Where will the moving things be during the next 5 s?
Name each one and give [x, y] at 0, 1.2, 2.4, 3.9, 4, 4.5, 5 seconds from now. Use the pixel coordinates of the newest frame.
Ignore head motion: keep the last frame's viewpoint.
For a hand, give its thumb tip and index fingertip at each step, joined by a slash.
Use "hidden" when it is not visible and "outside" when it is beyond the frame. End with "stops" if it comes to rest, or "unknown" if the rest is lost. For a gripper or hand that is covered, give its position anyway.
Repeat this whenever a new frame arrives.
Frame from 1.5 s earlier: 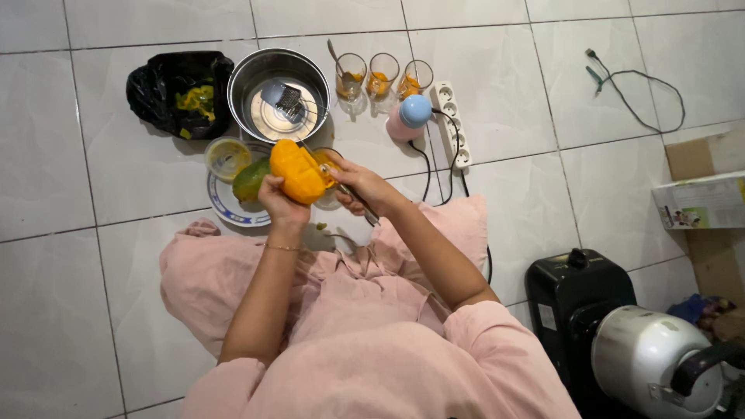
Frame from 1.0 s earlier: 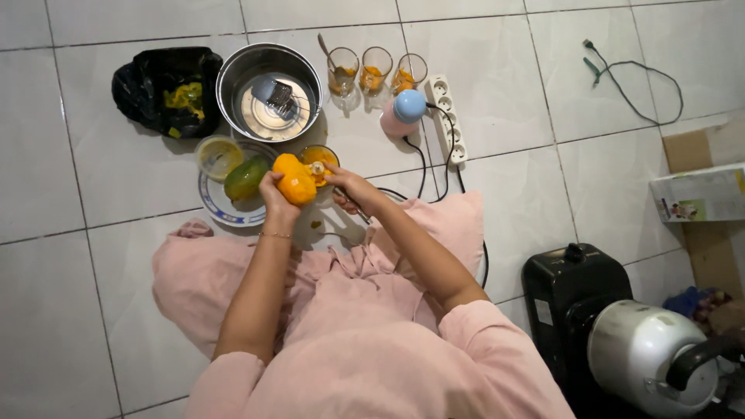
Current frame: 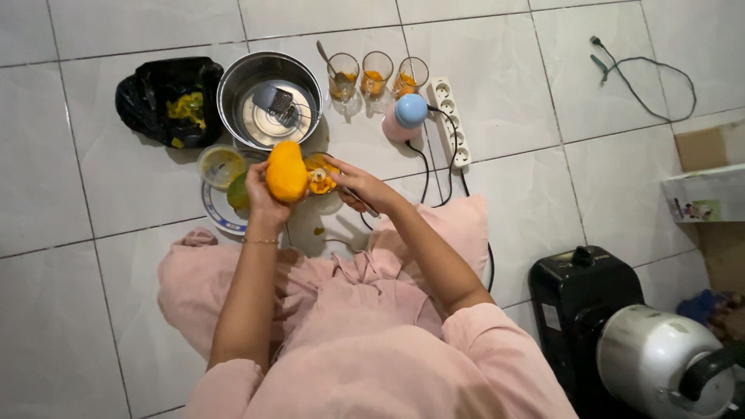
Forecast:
small kitchen knife: [345, 190] [315, 191] [324, 169] [315, 186] [313, 194] stops
right hand: [334, 173]/[324, 158] [314, 201]/[313, 151] [328, 180]/[322, 145] [314, 196]/[314, 147] [311, 204]/[310, 154] [310, 205]/[315, 151] [312, 201]/[321, 144]

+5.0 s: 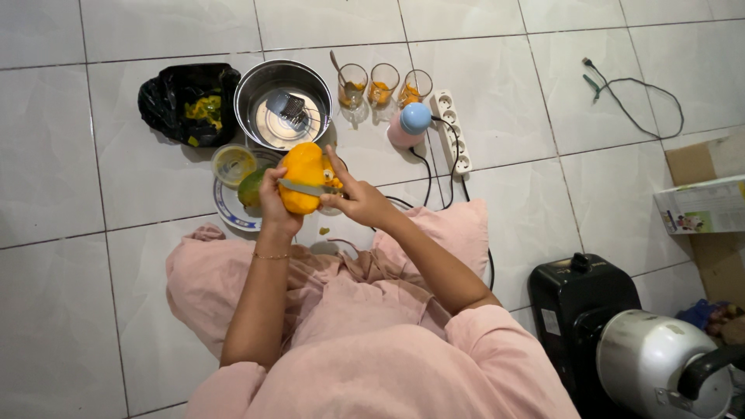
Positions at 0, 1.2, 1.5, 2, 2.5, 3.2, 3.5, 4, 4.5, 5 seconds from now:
peeled orange mango: [302, 178] [309, 186] [311, 191] [306, 187] [306, 186] [303, 187] [302, 187] [300, 183] [302, 191] [297, 195]
small kitchen knife: [324, 191] [332, 174] [342, 162] [329, 187] [332, 187] [329, 190] [327, 192] [323, 196] [325, 183] [321, 180]
left hand: [282, 169]/[301, 157] [289, 170]/[310, 162] [291, 176]/[314, 167] [285, 174]/[308, 162] [286, 174]/[307, 161] [283, 174]/[307, 161] [283, 175]/[303, 158] [279, 171]/[302, 164] [282, 175]/[304, 167] [282, 175]/[304, 175]
right hand: [323, 199]/[332, 145] [331, 184]/[338, 135] [339, 172]/[348, 128] [337, 192]/[330, 161] [339, 191]/[330, 163] [338, 193]/[326, 172] [334, 193]/[326, 174] [322, 204]/[328, 154] [325, 194]/[326, 151] [324, 189]/[317, 162]

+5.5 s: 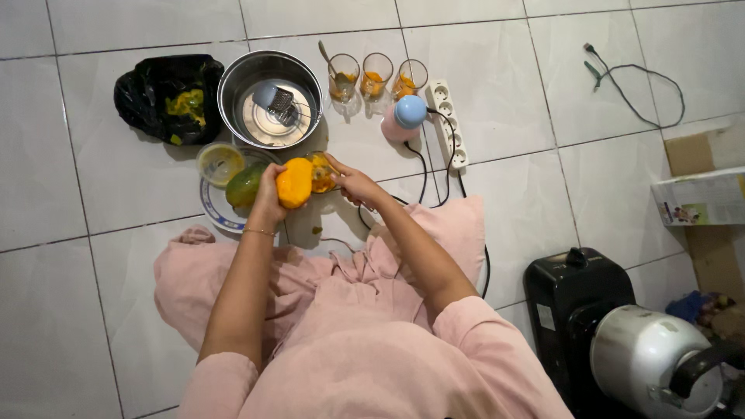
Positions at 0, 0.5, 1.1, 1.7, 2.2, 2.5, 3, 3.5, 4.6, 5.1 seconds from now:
peeled orange mango: [294, 183] [293, 181] [292, 179] [291, 174] [294, 176] [296, 180] [300, 185] [301, 191] [280, 184] [281, 170]
small kitchen knife: [333, 178] [343, 185] [349, 184] [322, 174] [322, 172] [325, 173] [320, 170] [326, 160] [348, 161] [305, 198]
left hand: [283, 166]/[301, 170] [279, 164]/[301, 168] [277, 162]/[301, 166] [269, 160]/[296, 153] [271, 162]/[296, 148] [274, 166]/[300, 153] [280, 169]/[302, 156] [281, 176]/[307, 163] [259, 171]/[289, 164] [256, 163]/[278, 153]
right hand: [333, 175]/[326, 156] [336, 177]/[330, 163] [341, 172]/[333, 165] [321, 185]/[325, 143] [321, 185]/[327, 138] [326, 186]/[332, 138] [328, 181]/[329, 137] [328, 169]/[322, 144] [352, 176]/[332, 161] [307, 207]/[295, 164]

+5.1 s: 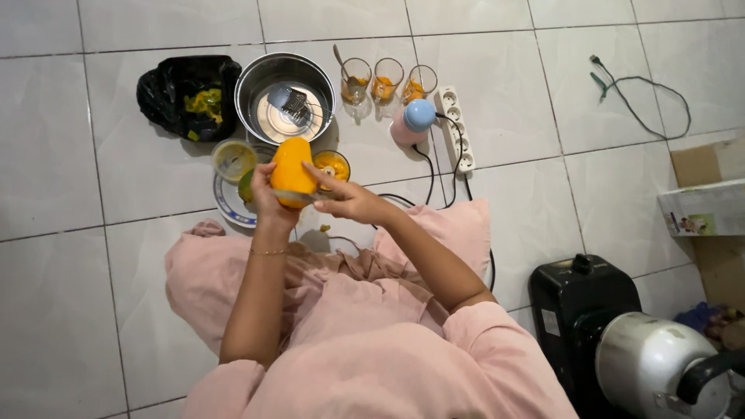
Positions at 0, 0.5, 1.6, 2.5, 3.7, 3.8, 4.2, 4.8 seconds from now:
small kitchen knife: [315, 198] [315, 202] [315, 203] [323, 190] [358, 168] [357, 167] [356, 167] [339, 161]
right hand: [318, 207]/[307, 165] [315, 211]/[302, 166] [318, 210]/[309, 162] [322, 202]/[317, 155] [359, 175]/[334, 159] [358, 176]/[333, 160] [361, 178]/[335, 166] [339, 169]/[340, 139]

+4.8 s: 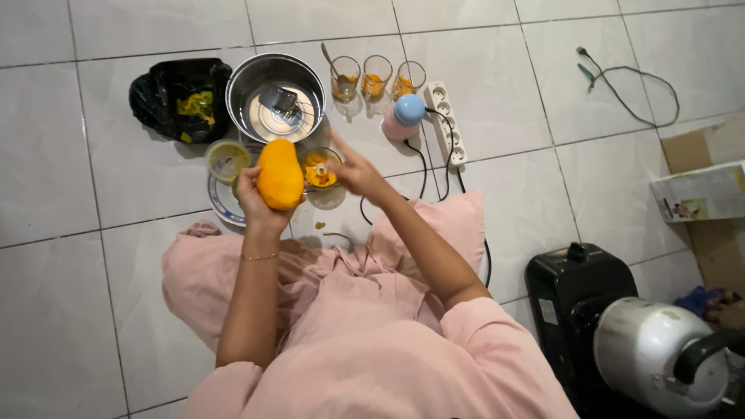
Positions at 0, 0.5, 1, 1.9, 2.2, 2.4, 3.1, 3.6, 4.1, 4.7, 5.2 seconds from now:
peeled orange mango: [279, 176] [278, 167] [278, 165] [276, 169] [278, 171] [280, 172] [289, 169] [300, 179] [298, 178] [289, 169] [292, 168]
small kitchen knife: [331, 157] [305, 200] [305, 195] [307, 187] [307, 185] [310, 183] [335, 168] [335, 187] [344, 166] [323, 179] [318, 186]
left hand: [255, 165]/[281, 156] [255, 162]/[274, 152] [256, 158]/[276, 148] [249, 162]/[271, 145] [253, 166]/[276, 148] [254, 167]/[272, 151] [266, 161]/[287, 150] [282, 171]/[290, 165] [282, 168]/[293, 162] [274, 159]/[286, 146] [277, 154]/[277, 137]
right hand: [330, 165]/[331, 136] [306, 211]/[290, 174] [306, 207]/[299, 157] [307, 199]/[303, 149] [306, 196]/[302, 147] [309, 194]/[301, 151] [326, 175]/[324, 166] [321, 182]/[322, 183] [334, 168]/[334, 172] [322, 183]/[316, 146] [318, 194]/[317, 150]

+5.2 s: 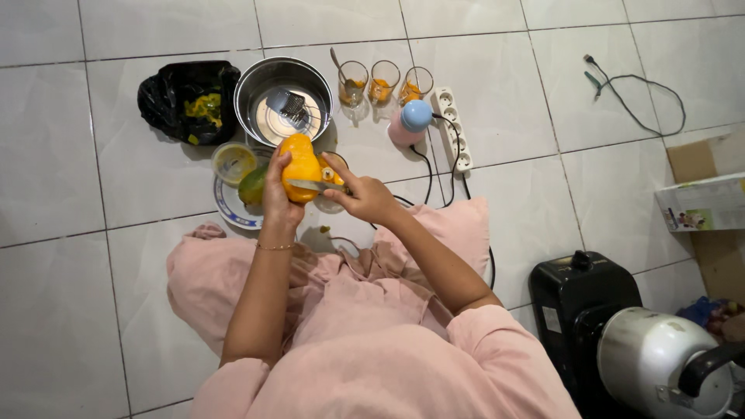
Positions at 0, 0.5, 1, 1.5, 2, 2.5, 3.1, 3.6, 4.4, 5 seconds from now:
small kitchen knife: [326, 187] [328, 184] [328, 181] [331, 174] [333, 166] [341, 169] [349, 167] [352, 166] [319, 198] [318, 196]
left hand: [286, 155]/[286, 138] [289, 155]/[289, 137] [288, 156]/[293, 137] [290, 159]/[297, 139] [294, 161]/[308, 153] [301, 162]/[301, 145] [291, 162]/[292, 149] [285, 163]/[289, 150] [283, 161]/[289, 142] [288, 162]/[290, 143]
right hand: [326, 195]/[326, 151] [326, 194]/[330, 148] [328, 191]/[332, 144] [332, 185]/[334, 142] [332, 177]/[330, 138] [328, 176]/[327, 169] [338, 172]/[343, 177] [339, 165]/[344, 162] [319, 207]/[322, 161] [316, 203]/[320, 155]

